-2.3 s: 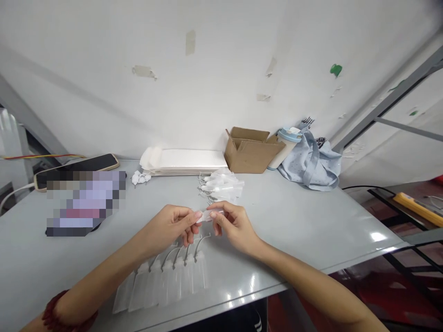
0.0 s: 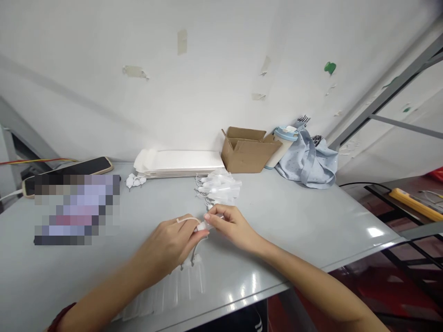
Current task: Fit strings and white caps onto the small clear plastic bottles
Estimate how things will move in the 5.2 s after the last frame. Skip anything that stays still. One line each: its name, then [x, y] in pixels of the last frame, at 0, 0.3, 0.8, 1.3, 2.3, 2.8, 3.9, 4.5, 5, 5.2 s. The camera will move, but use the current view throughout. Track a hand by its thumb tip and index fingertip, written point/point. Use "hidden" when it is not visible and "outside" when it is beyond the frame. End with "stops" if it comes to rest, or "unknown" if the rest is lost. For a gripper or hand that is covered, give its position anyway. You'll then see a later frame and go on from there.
small clear plastic bottle: [206, 225] [206, 224] [206, 229] [206, 212] [219, 177] stops
small clear plastic bottle: [198, 277] [198, 277] [198, 277] [198, 277] [198, 277] [199, 273] [206, 219] [201, 219] [208, 223] [208, 221]
small white cap: [201, 226] [199, 225] [201, 230] [201, 208] hidden hidden hidden hidden hidden hidden
left hand: [204, 231]/[193, 243] [207, 225]/[201, 250] [204, 232]/[185, 251] [183, 207]/[175, 222] [140, 197]/[156, 186] [160, 195]/[165, 194] [193, 212]/[194, 215] [196, 216]/[198, 218] [199, 216]/[200, 225] [200, 221]/[203, 219]
right hand: [205, 215]/[209, 227] [208, 223]/[206, 224] [207, 229]/[206, 242] [209, 208]/[208, 222] [230, 188]/[223, 174] [213, 279]/[216, 277] [205, 225]/[201, 222] [203, 216]/[202, 217] [207, 211]/[210, 215] [207, 209]/[213, 215]

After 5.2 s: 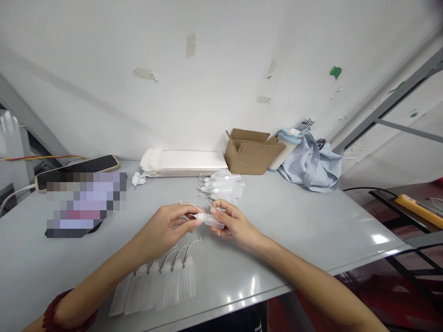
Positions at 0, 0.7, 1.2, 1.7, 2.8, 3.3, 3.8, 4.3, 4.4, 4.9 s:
small clear plastic bottle: [211, 220] [208, 216] [206, 213] [205, 216] [209, 223] [207, 221] [208, 220] [231, 183] [229, 182] [222, 183]
left hand: [203, 220]/[206, 218] [199, 214]/[199, 218] [201, 212]/[195, 229] [200, 215]/[195, 232] [203, 225]/[201, 237] [205, 222]/[192, 243] [200, 225]/[195, 232] [138, 186]/[147, 182] stops
right hand: [210, 208]/[215, 215] [207, 220]/[212, 216] [211, 213]/[211, 215] [210, 213]/[213, 221] [211, 210]/[224, 226] [212, 216]/[206, 221] [209, 210]/[219, 225] [232, 188]/[228, 178] [233, 186]/[232, 179] [230, 188]/[225, 181]

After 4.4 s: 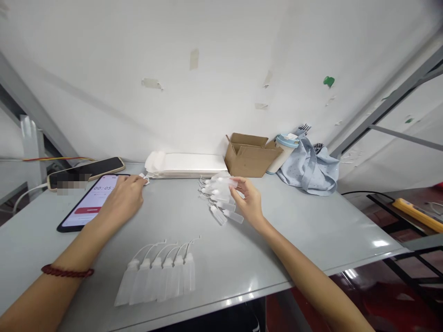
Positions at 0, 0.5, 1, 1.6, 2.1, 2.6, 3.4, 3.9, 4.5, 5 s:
small clear plastic bottle: [189, 274] [189, 274] [189, 274] [190, 271] [200, 261] [206, 222] [207, 220] [210, 220] stops
small white cap: hidden hidden [156, 182] [172, 196] [177, 197] [193, 217] [195, 218] [198, 218] [198, 216] [200, 220]
left hand: [140, 186]/[149, 183] [141, 185]/[149, 184] [147, 191]/[158, 186] [172, 195]/[172, 196] [180, 197]/[176, 197] [197, 218]/[191, 219] [198, 217]/[194, 220] [202, 219]/[193, 212] [204, 223]/[201, 228] [202, 218]/[193, 232]
right hand: [231, 187]/[231, 180] [229, 189]/[224, 182] [225, 197]/[220, 198] [187, 277]/[217, 273] [194, 266]/[211, 268] [202, 229]/[208, 224] [204, 225]/[208, 218] [200, 226]/[211, 218] [204, 226]/[209, 220] [203, 229]/[207, 222]

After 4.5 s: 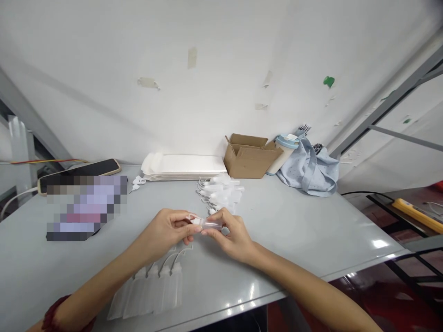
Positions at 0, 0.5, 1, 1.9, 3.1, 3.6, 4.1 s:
small clear plastic bottle: [210, 224] [211, 227] [210, 225] [207, 223] [235, 185] [222, 181] [224, 184]
small white cap: [197, 221] [199, 225] [199, 223] [202, 222] [227, 182] hidden hidden
small white cap: hidden hidden hidden hidden hidden [136, 186] [154, 192]
left hand: [204, 228]/[200, 234] [201, 223]/[192, 238] [201, 219]/[197, 231] [204, 222]/[200, 237] [146, 184]/[147, 180] [139, 186]/[136, 182] [155, 192]/[157, 190]
right hand: [203, 231]/[209, 225] [203, 235]/[206, 226] [203, 231]/[209, 226] [209, 219]/[216, 223] [233, 188]/[234, 183] [233, 188]/[222, 177] [234, 187]/[228, 179]

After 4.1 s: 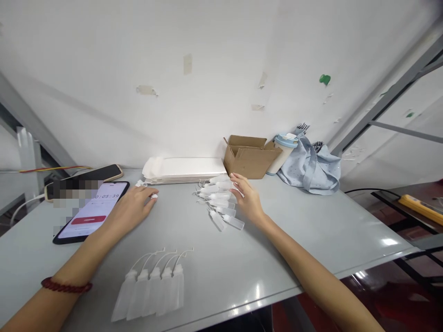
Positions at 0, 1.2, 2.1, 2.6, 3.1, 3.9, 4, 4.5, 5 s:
small clear plastic bottle: [178, 287] [208, 225] [206, 230] [208, 227] [211, 227] [206, 220] stops
small white cap: [154, 196] [186, 207] [194, 225] [198, 223] stops
left hand: [156, 196]/[158, 193] [188, 205]/[189, 207] [197, 222]/[196, 230] [198, 222]/[198, 228] [203, 225]/[203, 236] [204, 222]/[196, 237] [205, 222]/[197, 237] [202, 227]/[197, 235] [203, 222]/[189, 241]
right hand: [233, 188]/[227, 180] [203, 233]/[202, 226] [205, 228]/[210, 225] [207, 221]/[213, 223] [208, 217]/[213, 221] [209, 214]/[211, 221] [209, 218]/[207, 218] [207, 221]/[210, 231] [204, 224]/[206, 232]

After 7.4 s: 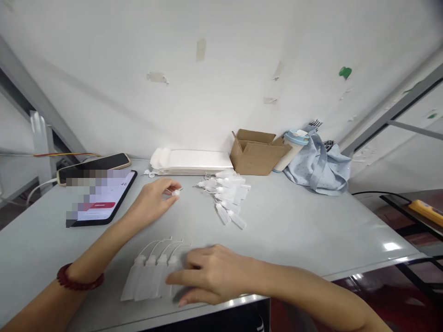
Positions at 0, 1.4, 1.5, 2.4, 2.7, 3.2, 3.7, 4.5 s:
small clear plastic bottle: [173, 276] [210, 221] [212, 224] [221, 223] [220, 226] [220, 226] [211, 214] [211, 214]
small white cap: [176, 192] [204, 214] [205, 216] [208, 217] [209, 221] [207, 223] [204, 215] [202, 216]
left hand: [179, 194]/[179, 189] [207, 215]/[206, 213] [208, 217]/[205, 215] [210, 219]/[210, 223] [211, 221]/[208, 229] [214, 227]/[214, 230] [209, 218]/[205, 225] [209, 219]/[200, 233]
right hand: [175, 315]/[167, 281] [215, 231]/[216, 229] [217, 229]/[217, 227] [219, 219]/[221, 216] [217, 220]/[219, 217] [217, 221]/[218, 218] [217, 207]/[213, 217] [214, 214]/[210, 215]

